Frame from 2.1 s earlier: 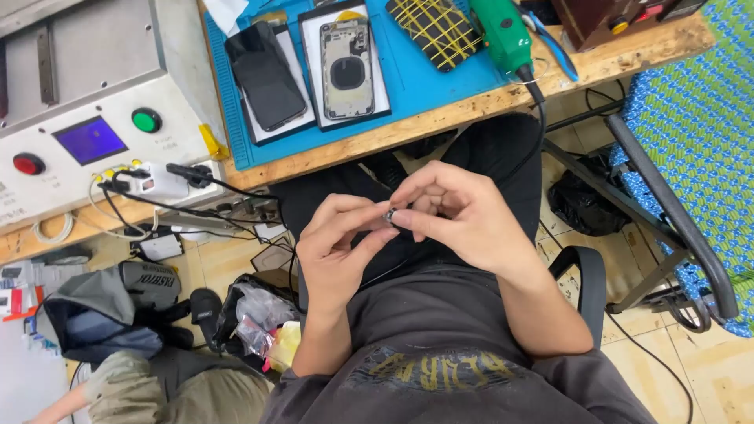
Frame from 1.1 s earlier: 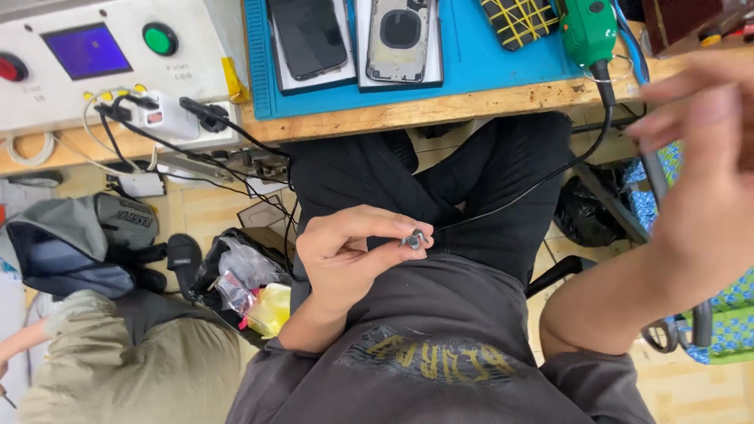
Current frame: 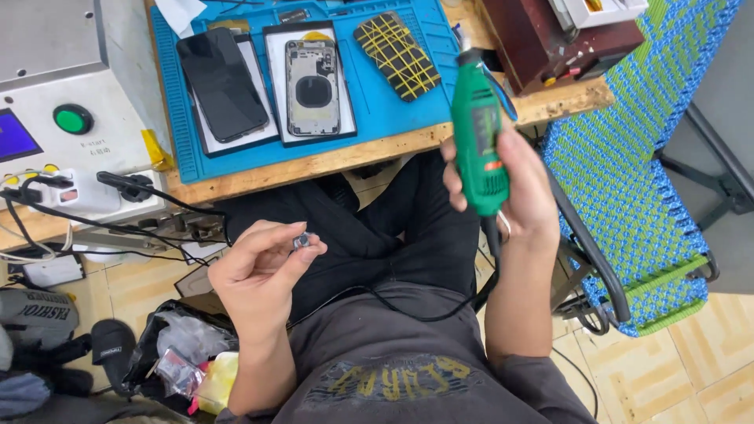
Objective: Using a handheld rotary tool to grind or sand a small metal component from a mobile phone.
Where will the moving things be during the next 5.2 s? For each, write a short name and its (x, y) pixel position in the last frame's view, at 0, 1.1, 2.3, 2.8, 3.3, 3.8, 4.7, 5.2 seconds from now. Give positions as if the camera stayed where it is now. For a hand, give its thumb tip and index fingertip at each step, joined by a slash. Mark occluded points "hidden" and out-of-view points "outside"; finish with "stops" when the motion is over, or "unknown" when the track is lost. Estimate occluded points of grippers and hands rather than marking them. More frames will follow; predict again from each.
small metal phone camera ring: (302, 240) hidden (341, 297) (348, 320) (351, 323) (351, 326) stops
green rotary tool: (478, 132) (398, 294) (549, 323) (509, 343) (504, 360) stops
left hand: (319, 247)/(300, 227) (405, 304)/(416, 291) (360, 308)/(342, 287) (357, 335)/(351, 300) (354, 338)/(352, 304) (356, 340)/(352, 307) stops
right hand: (498, 137)/(465, 110) (468, 349)/(385, 260) (551, 376)/(527, 294) (508, 393)/(481, 321) (477, 393)/(472, 344) (470, 368)/(462, 340) (467, 406)/(464, 344) (481, 359)/(471, 345)

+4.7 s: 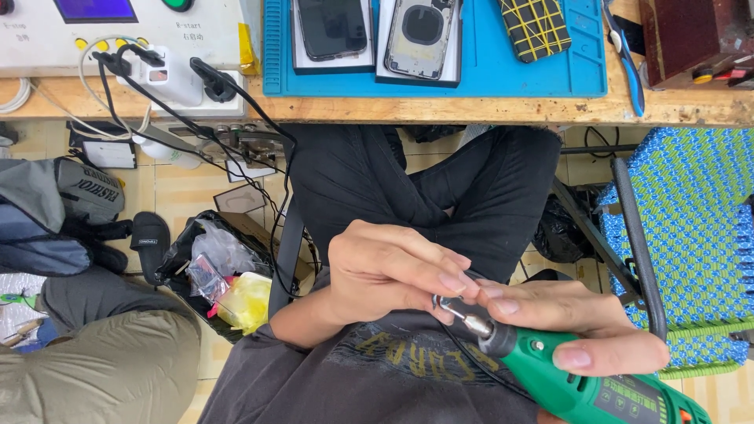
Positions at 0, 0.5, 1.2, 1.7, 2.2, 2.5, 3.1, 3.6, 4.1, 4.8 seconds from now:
right hand: (549, 420)/(571, 358) (576, 377)/(573, 360) (575, 374)/(573, 362) (574, 375)/(577, 365) (562, 378)/(570, 365) (572, 373)/(570, 360) stops

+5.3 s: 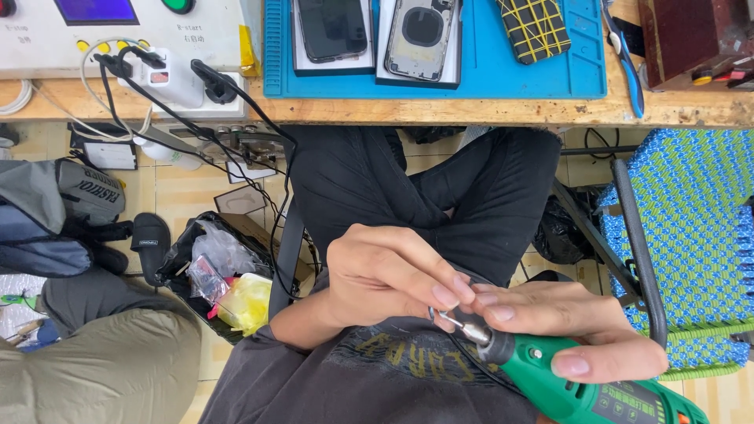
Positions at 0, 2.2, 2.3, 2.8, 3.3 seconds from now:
small metal phone camera ring: (435, 312) hidden hidden hidden (325, 263)
green rotary tool: (584, 387) hidden hidden hidden (558, 301)

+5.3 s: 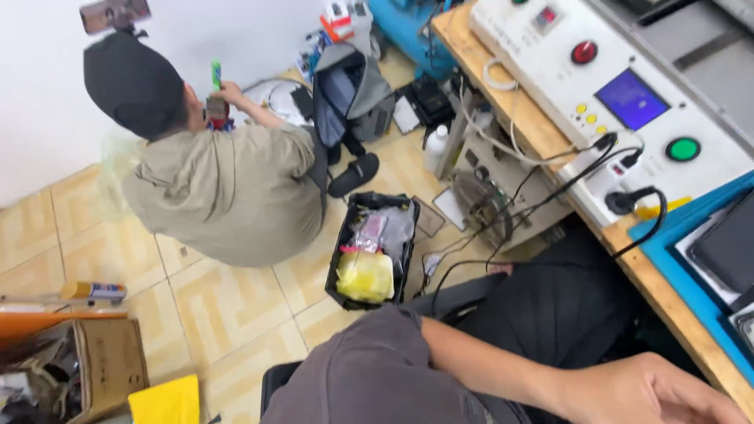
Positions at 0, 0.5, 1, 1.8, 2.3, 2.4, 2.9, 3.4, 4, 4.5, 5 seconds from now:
left hand: outside/(743, 412) outside/(720, 391) outside/(725, 409) outside outside outside outside outside outside outside outside

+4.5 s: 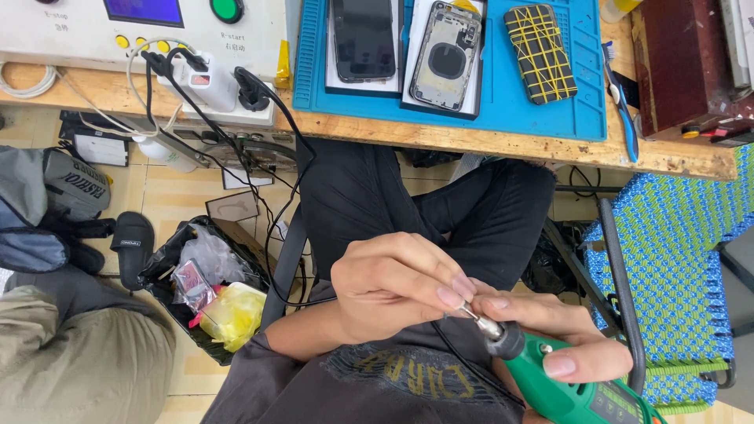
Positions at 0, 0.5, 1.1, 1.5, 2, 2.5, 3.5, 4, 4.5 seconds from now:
right hand: outside/(554, 368) outside/(555, 361) (549, 376)/(503, 328) outside/(546, 366) outside/(547, 366) (536, 407)/(545, 370) (546, 390)/(547, 373) (533, 422)/(551, 364) (549, 407)/(549, 371)

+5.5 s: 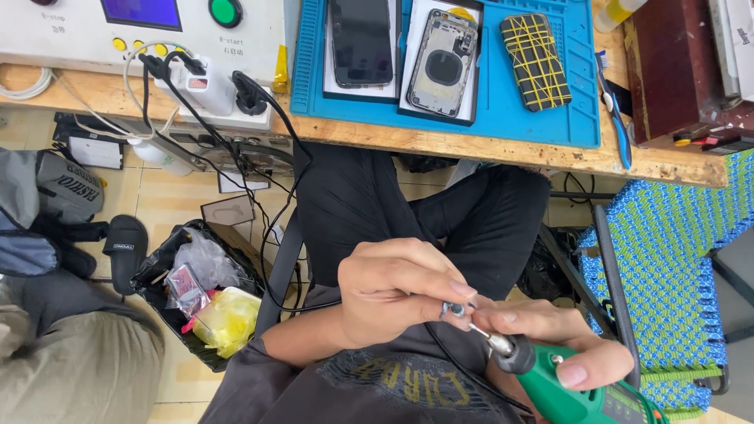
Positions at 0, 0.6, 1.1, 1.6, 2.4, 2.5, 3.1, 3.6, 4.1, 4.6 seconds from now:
left hand: (452, 309)/(458, 290) (460, 308)/(471, 288) (464, 305)/(467, 286) (462, 301)/(472, 282) (461, 312)/(473, 288) (461, 312)/(474, 288) (459, 310)/(473, 285) (458, 310)/(474, 285) (459, 307)/(469, 284) (455, 305)/(463, 281)
right hand: (548, 420)/(562, 369) (569, 414)/(559, 366) outside/(559, 361) outside/(561, 356) outside/(562, 365) outside/(561, 363) (558, 423)/(561, 361) (555, 423)/(559, 361) outside/(558, 362) (546, 408)/(557, 366)

